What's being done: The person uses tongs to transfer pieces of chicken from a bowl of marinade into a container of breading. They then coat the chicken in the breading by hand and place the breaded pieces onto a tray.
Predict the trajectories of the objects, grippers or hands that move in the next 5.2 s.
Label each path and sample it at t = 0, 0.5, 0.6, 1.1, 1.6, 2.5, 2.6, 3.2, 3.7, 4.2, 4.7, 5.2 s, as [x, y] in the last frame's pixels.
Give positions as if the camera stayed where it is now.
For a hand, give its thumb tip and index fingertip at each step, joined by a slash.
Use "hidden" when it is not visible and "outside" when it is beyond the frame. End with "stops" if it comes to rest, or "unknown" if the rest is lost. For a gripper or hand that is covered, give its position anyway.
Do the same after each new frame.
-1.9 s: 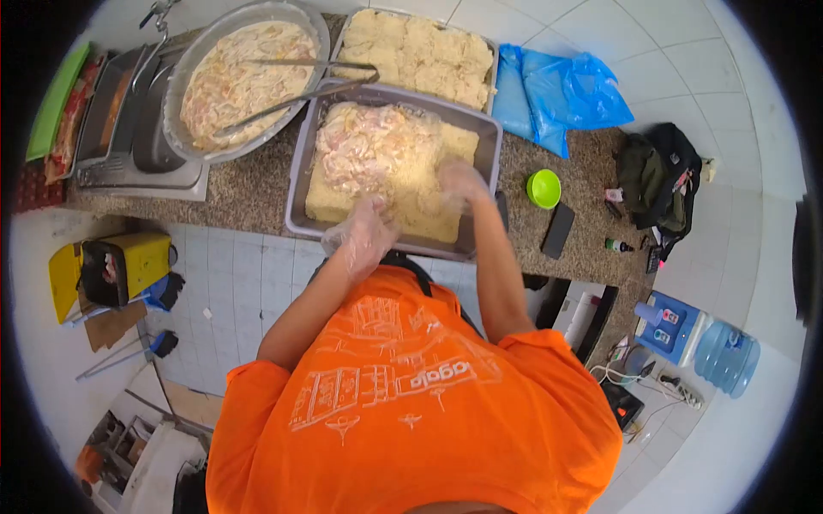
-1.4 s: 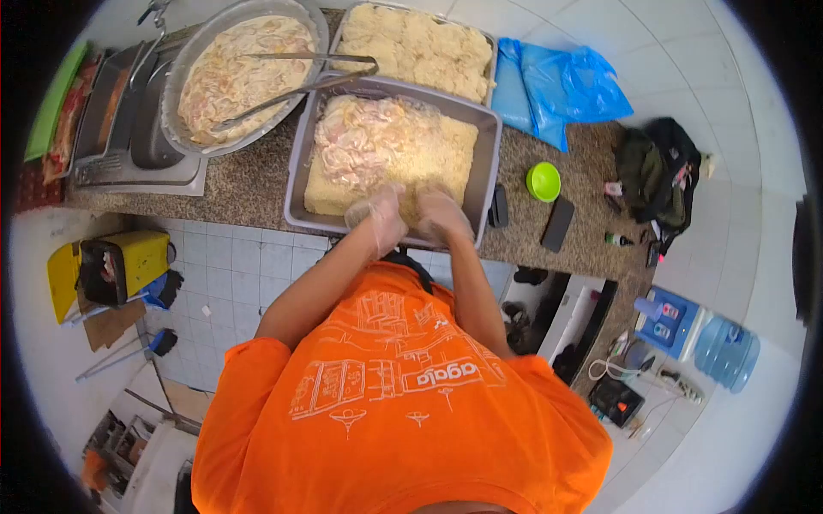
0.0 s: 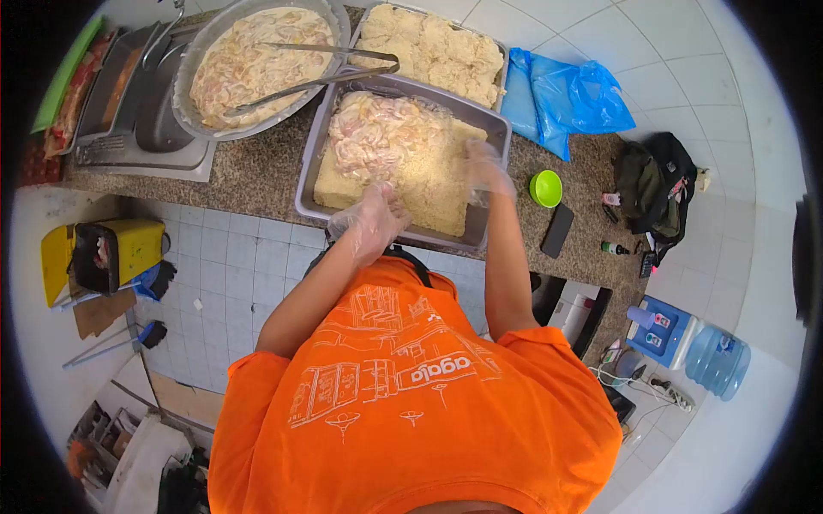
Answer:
breaded chicken piece: [440, 184] [445, 193] [452, 188] [469, 64] [427, 43] [439, 29] [439, 29] hidden hidden hidden hidden hidden
left hand: [388, 181]/[399, 191] [387, 181]/[397, 193] [387, 183]/[398, 194] [383, 182]/[398, 191] [378, 184]/[397, 190] [386, 183]/[401, 193] [385, 182]/[400, 193] [376, 180]/[394, 188] [361, 179]/[381, 183] [347, 177]/[369, 180] stops
right hand: [461, 158]/[460, 145] [459, 193]/[462, 172] [464, 190]/[463, 172] [482, 61]/[478, 47] [430, 44]/[427, 37] [449, 165]/[452, 164] [454, 127]/[455, 127] [419, 67]/[418, 61] [440, 166]/[447, 165] [434, 163]/[433, 158] [437, 142]/[433, 146] [431, 171]/[436, 167]

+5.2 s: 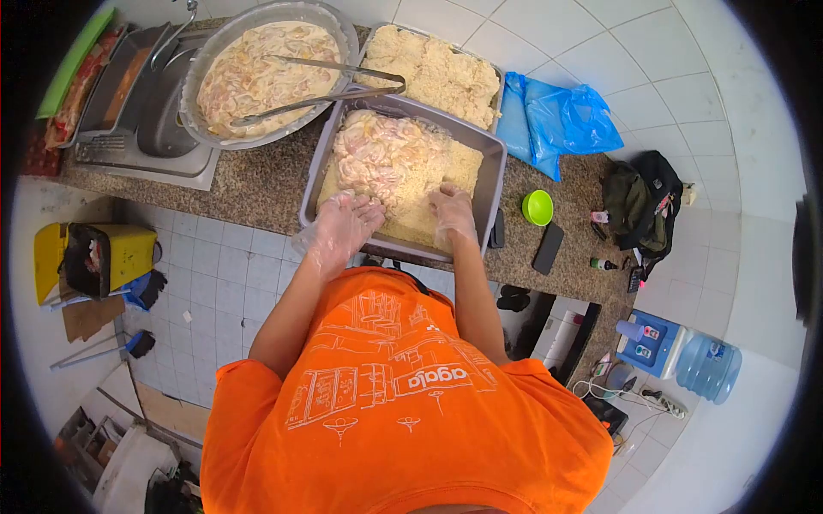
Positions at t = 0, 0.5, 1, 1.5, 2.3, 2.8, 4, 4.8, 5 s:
breaded chicken piece: [435, 193] [450, 193] [438, 198] [438, 198] [438, 198] [452, 199] hidden hidden [446, 191]
left hand: [347, 192]/[370, 195] [347, 194]/[370, 194] [368, 195]/[384, 200] [445, 207]/[458, 214] [385, 202]/[395, 209] [387, 200]/[397, 208] [204, 215]/[206, 211] [356, 184]/[373, 183] [404, 204]/[408, 211]
right hand: [431, 190]/[435, 186] [462, 196]/[469, 189] [470, 193]/[465, 180] [441, 225]/[442, 219] [450, 188]/[458, 179] [461, 198]/[470, 189] [442, 189]/[442, 187] [461, 215]/[462, 220] [447, 225]/[451, 228]

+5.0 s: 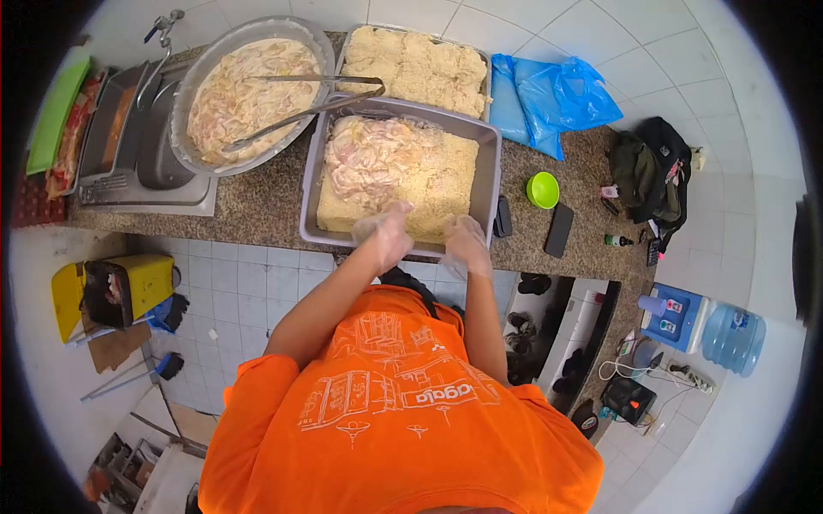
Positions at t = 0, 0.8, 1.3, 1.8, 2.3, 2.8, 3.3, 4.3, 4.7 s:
breaded chicken piece: [444, 186] [436, 186] [442, 197] [449, 183] [448, 182] [447, 182] [446, 182] [428, 77] [413, 84]
left hand: [403, 205]/[409, 211] [390, 199]/[404, 204] [392, 203]/[402, 209] [431, 206]/[441, 213] [419, 184]/[430, 186] [395, 206]/[406, 213] [390, 204]/[406, 214] [382, 206]/[402, 206] [380, 208]/[399, 208]
right hand: [449, 220]/[454, 222] [441, 183]/[441, 181] [445, 207]/[438, 194] [442, 228]/[444, 217] [447, 199]/[447, 193] [454, 176]/[455, 161] [453, 189]/[455, 172] [438, 82]/[429, 70] [406, 79]/[404, 51]

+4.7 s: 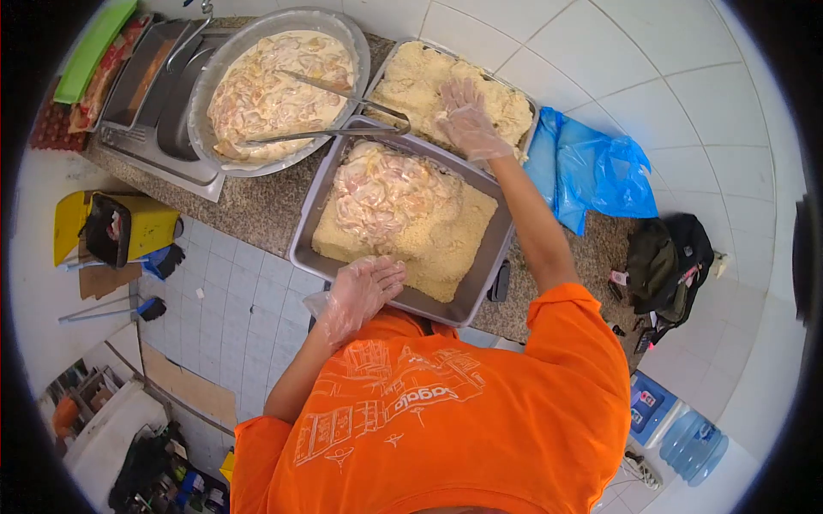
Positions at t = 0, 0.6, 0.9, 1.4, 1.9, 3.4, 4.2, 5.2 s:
breaded chicken piece: hidden hidden hidden [406, 251] [425, 267] [423, 269] [439, 250] [452, 259]
left hand: [371, 257]/[393, 258] [357, 253]/[379, 253] [340, 253]/[365, 252] [330, 246]/[356, 248] [330, 241]/[352, 243] [376, 251]/[389, 251] [377, 242]/[386, 245] [402, 240]/[421, 238]
right hand: [441, 116]/[446, 84] [431, 116]/[428, 80] [463, 210]/[468, 204] [401, 255]/[424, 249] [424, 276]/[441, 251] [457, 238]/[457, 239] [438, 251]/[447, 240] [463, 261]/[463, 254]

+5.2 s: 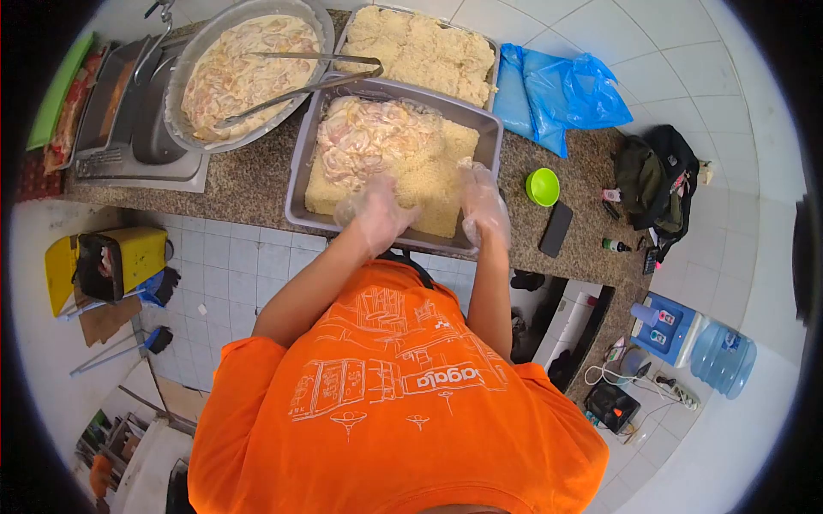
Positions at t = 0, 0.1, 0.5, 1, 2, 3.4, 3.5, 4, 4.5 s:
breaded chicken piece: [447, 173] [446, 174] [440, 175] [437, 187] [433, 171] [484, 78] [489, 59] [468, 83] [460, 82]
left hand: [394, 174]/[412, 171] [380, 179]/[398, 177] [369, 177]/[383, 179] [369, 178]/[380, 183] [378, 178]/[396, 174] [356, 185]/[374, 191] [354, 187]/[372, 191] [353, 185]/[367, 194] [351, 186]/[366, 193]
right hand: [458, 178]/[456, 175] [456, 179]/[457, 168] [444, 161]/[449, 157] [438, 198]/[440, 188] [432, 190]/[424, 188] [504, 73]/[501, 59] [503, 50]/[498, 43] [477, 89]/[468, 80] [443, 74]/[438, 46]

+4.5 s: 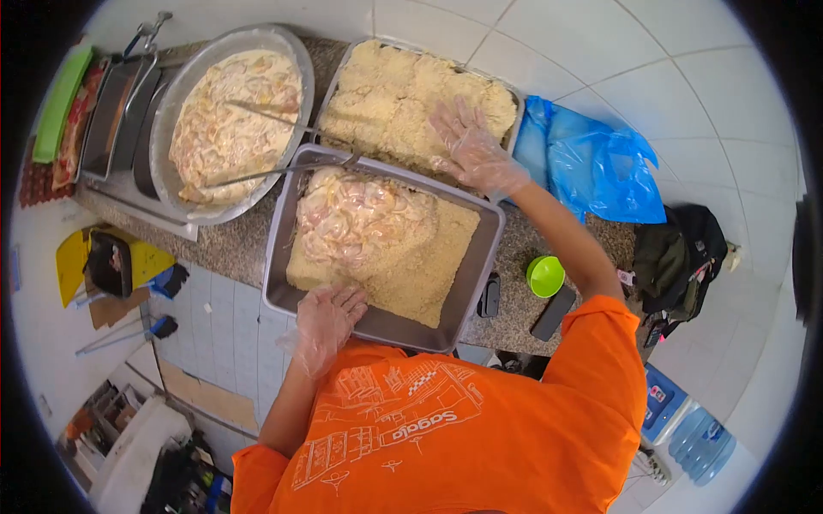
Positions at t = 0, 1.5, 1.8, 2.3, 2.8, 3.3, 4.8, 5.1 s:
breaded chicken piece: hidden hidden hidden [442, 217] [430, 273] [412, 280] [424, 282] [425, 271]
left hand: [325, 282]/[345, 279] [314, 276]/[336, 274] [316, 274]/[337, 271] [314, 278]/[335, 272] [311, 280]/[332, 274] [370, 274]/[397, 275] [331, 285]/[353, 282] [361, 272]/[376, 269]
right hand: [441, 150]/[439, 111] [426, 237]/[431, 233] [452, 227]/[439, 235] [432, 211]/[442, 208] [429, 274]/[457, 261] [423, 289]/[440, 289] [427, 299]/[435, 281] [437, 306]/[442, 294]

